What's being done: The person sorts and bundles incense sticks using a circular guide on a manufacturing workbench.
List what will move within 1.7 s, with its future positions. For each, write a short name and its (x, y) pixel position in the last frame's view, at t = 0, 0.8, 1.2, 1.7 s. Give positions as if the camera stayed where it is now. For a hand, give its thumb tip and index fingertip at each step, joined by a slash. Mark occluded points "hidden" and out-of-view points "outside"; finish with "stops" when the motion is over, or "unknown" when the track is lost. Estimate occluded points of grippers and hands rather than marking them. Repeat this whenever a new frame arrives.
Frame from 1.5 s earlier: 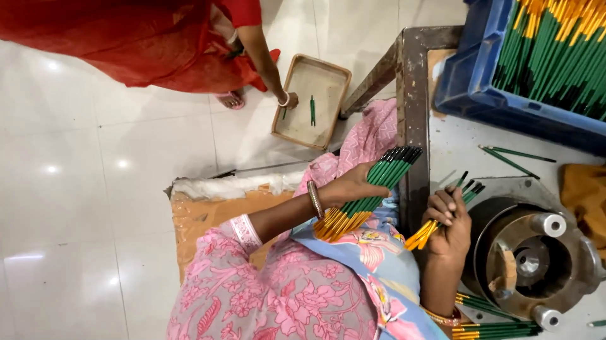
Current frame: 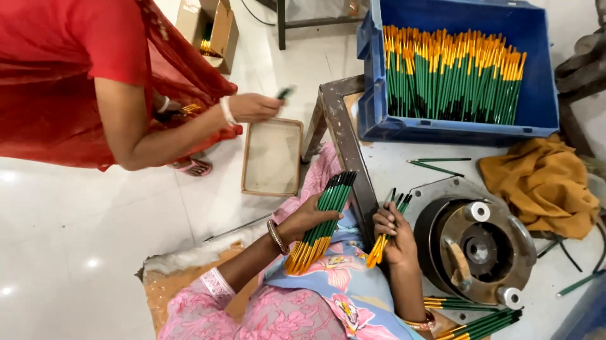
large bundle of green and orange sticks: (322, 222) (327, 223) (368, 241) (408, 282)
small bunch of green and orange sticks: (388, 229) (395, 234) (429, 306) (453, 309)
left hand: (340, 217)/(339, 207) (345, 220)/(342, 212) (385, 238)/(385, 229) (412, 306)/(423, 285)
right hand: (396, 206)/(391, 209) (409, 213)/(405, 216) (436, 284)/(426, 285) (436, 299)/(443, 287)

